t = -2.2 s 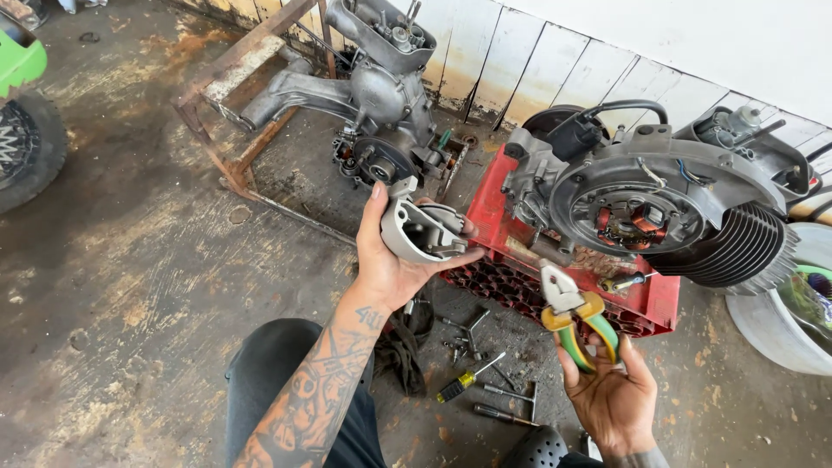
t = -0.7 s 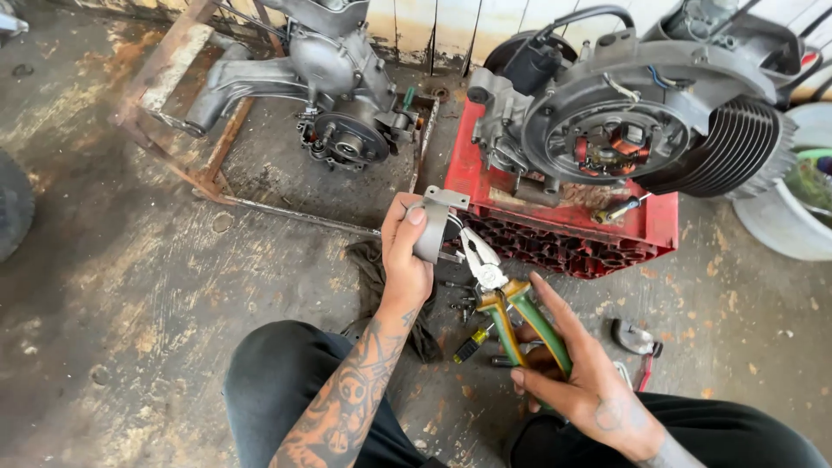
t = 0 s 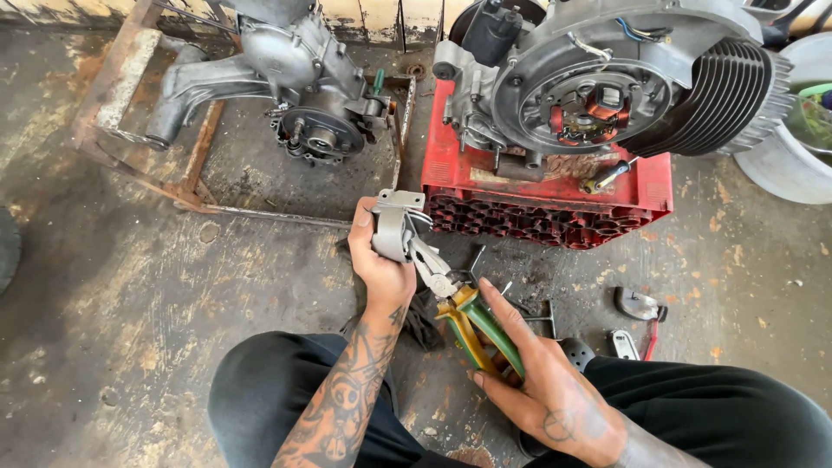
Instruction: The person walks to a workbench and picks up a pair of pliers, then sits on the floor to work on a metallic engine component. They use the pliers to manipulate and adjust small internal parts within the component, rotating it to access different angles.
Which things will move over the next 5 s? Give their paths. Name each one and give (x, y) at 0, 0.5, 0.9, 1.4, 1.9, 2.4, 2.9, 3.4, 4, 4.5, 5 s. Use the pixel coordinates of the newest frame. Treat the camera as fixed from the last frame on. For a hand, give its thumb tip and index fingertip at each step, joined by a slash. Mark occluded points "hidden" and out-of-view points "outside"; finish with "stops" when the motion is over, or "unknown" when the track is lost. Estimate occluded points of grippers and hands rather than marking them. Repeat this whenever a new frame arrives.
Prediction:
grey metal gear selector housing: (398, 226) (390, 224) (390, 225) (390, 227) (396, 225) (403, 223) (403, 220) (385, 234) (373, 222) (402, 237) (419, 228)
green and yellow handled pliers: (459, 304) (462, 295) (484, 295) (490, 305) (491, 300) (457, 301) (461, 291) (476, 305) (543, 270) (654, 236) (550, 305)
left hand: (364, 219)/(391, 211) (356, 223)/(380, 212) (353, 221)/(378, 205) (358, 220)/(372, 197) (359, 216)/(381, 202) (366, 221)/(392, 205) (358, 226)/(385, 212) (347, 221)/(374, 205) (318, 210)/(368, 196) (348, 218)/(413, 206) (397, 234)/(429, 203)
right hand: (487, 386)/(483, 278) (488, 372)/(491, 277) (502, 374)/(506, 278) (510, 374)/(515, 289) (510, 373)/(512, 280) (498, 378)/(486, 284) (496, 378)/(481, 270) (510, 386)/(503, 272) (571, 368)/(563, 252) (619, 322)/(639, 290) (570, 344)/(555, 311)

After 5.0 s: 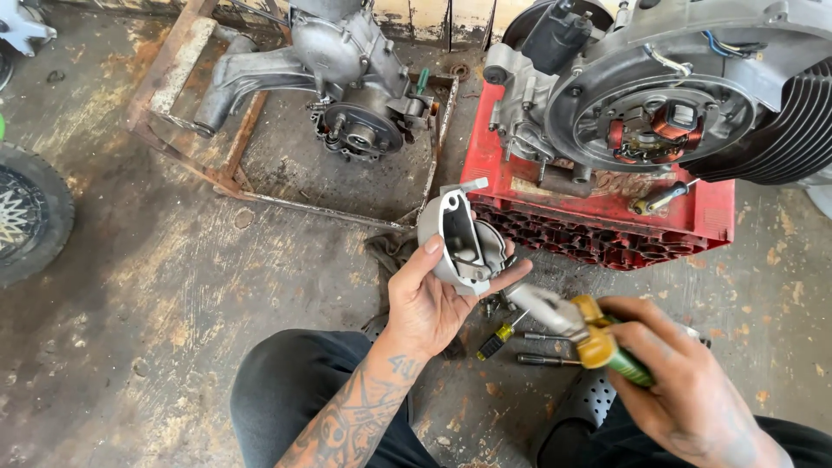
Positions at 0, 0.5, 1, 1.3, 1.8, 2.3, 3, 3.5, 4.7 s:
grey metal gear selector housing: (463, 241) (504, 280) (496, 285) (513, 297) (510, 302) (507, 299) (502, 297) (506, 285) (497, 274)
green and yellow handled pliers: (593, 333) (591, 324) (581, 339) (588, 336) (590, 329) (604, 323) (613, 323) (600, 330) (536, 355)
left hand: (439, 244)/(475, 215) (481, 269)/(527, 258) (463, 255)/(508, 244) (489, 284)/(532, 270) (479, 280)/(520, 283) (483, 280)/(531, 275) (475, 275)/(522, 265) (478, 270)/(515, 262) (468, 268)/(499, 270)
right hand: (611, 377)/(598, 340) (615, 368)/(601, 327) (616, 385)/(596, 338) (618, 385)/(602, 336) (621, 384)/(603, 331) (619, 373)/(608, 333) (617, 367)/(614, 334) (622, 379)/(604, 339) (553, 396)/(522, 359)

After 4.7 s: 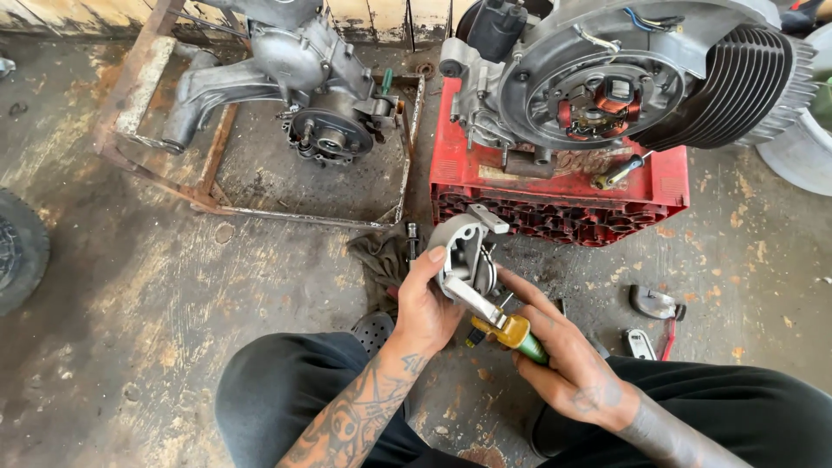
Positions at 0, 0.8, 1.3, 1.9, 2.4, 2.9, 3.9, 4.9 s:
grey metal gear selector housing: (464, 255) (444, 229) (464, 251) (415, 223) (387, 228) (380, 235) (501, 275) (537, 309)
green and yellow handled pliers: (507, 328) (502, 349) (509, 341) (529, 292) (517, 324) (516, 251) (696, 267) (664, 373)
left hand: (436, 252)/(466, 251) (419, 234)/(432, 208) (427, 229)/(466, 226) (381, 209)/(409, 200) (351, 197)/(379, 203) (343, 207)/(368, 213) (478, 248)/(504, 230) (518, 292)/(547, 271)
right hand: (526, 364)/(493, 332) (519, 385)/(481, 351) (514, 369)/(497, 347) (587, 363)/(552, 294) (529, 336)/(518, 312) (515, 303)/(522, 254) outside (707, 392)/(679, 294)

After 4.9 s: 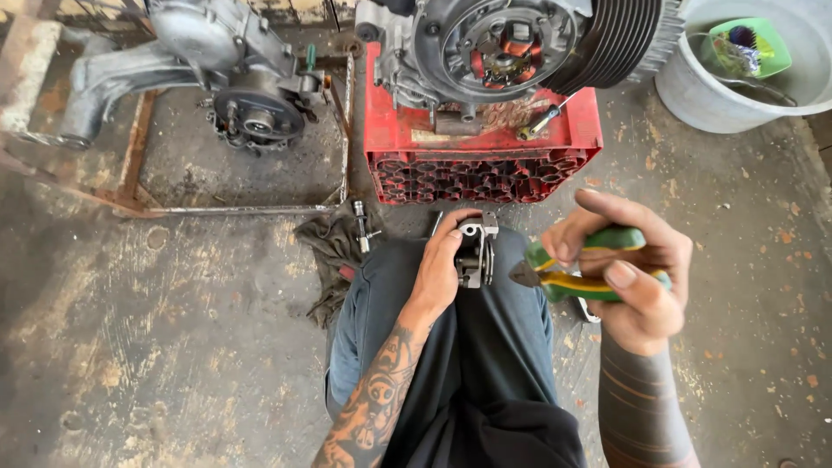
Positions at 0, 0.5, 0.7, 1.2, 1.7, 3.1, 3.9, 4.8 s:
grey metal gear selector housing: (476, 252) (484, 250) (485, 258) (489, 255) (481, 265) (467, 274) stops
green and yellow handled pliers: (575, 268) (565, 285) (600, 283) (552, 259) (532, 269) (505, 273) (517, 271) (535, 264)
left hand: (456, 238)/(481, 216) (471, 241)/(487, 210) (471, 245)/(490, 215) (479, 248)/(497, 214) (475, 230)/(498, 226) (478, 224)/(483, 240) (474, 209)/(487, 228) (478, 225)/(485, 238)
right hand: (609, 276)/(579, 196) (591, 274)/(573, 251) (690, 272)/(652, 255) (584, 253)/(567, 231) (552, 272)/(534, 246) (517, 274)/(501, 252) (527, 271)/(512, 247) (573, 261)/(560, 239)

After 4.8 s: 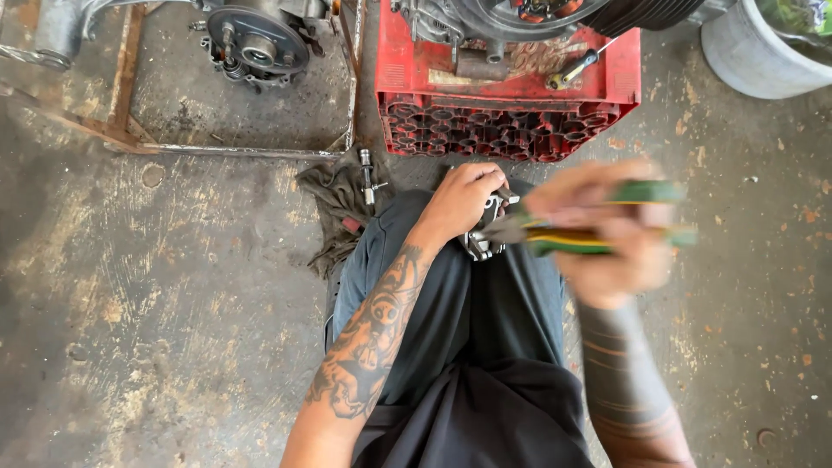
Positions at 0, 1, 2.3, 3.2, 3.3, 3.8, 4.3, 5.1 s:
green and yellow handled pliers: (572, 226) (542, 240) (581, 241) (556, 233) (584, 241) (539, 226) (535, 222) (528, 219)
right hand: (618, 225)/(607, 199) (551, 245)/(541, 216) (597, 256)/(596, 219) (579, 251)/(571, 214) (623, 273)/(614, 226) (547, 229)/(543, 202) (569, 221)/(569, 193) (562, 228)/(561, 198)

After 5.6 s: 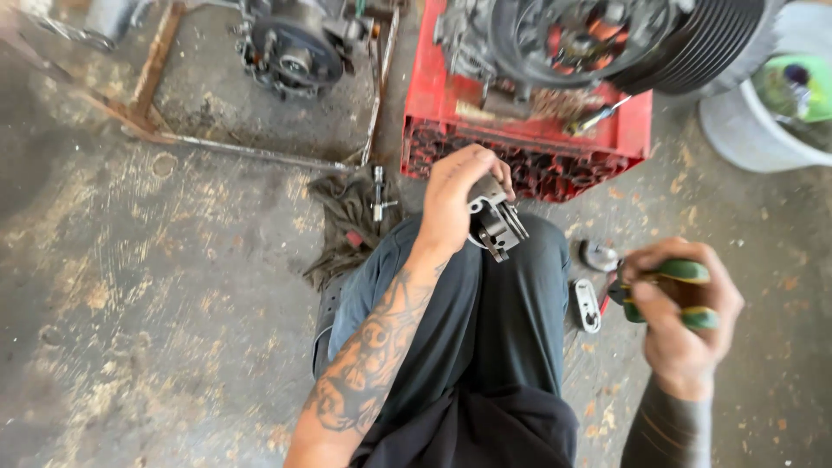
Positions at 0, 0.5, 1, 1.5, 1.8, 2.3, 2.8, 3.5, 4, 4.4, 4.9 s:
grey metal gear selector housing: (494, 218) (536, 172) (509, 187) (462, 206) (448, 200) (435, 197) (432, 197) (432, 194) stops
green and yellow handled pliers: (663, 294) (662, 205) (569, 199) (544, 215) (530, 201) (517, 202) (512, 200) (509, 195) (511, 193) (509, 188) (506, 195)
left hand: (484, 161)/(499, 180) (423, 89)/(490, 95) (452, 154)/(470, 164) (426, 159)/(440, 131) (410, 154)/(425, 149) (402, 164)/(413, 148) (401, 166)/(409, 148) (401, 155)/(412, 151) (397, 133)/(416, 144) (399, 133)/(414, 141) (412, 144)/(417, 147)
right hand: (639, 297)/(648, 266) (571, 243)/(605, 185) (500, 209)/(546, 170) (510, 222)/(513, 187) (499, 216)/(496, 181) (492, 217)/(482, 184) (494, 219)/(479, 185) (492, 211)/(479, 185) (498, 203)/(487, 190) (493, 200)/(481, 186) (490, 198)/(475, 181)

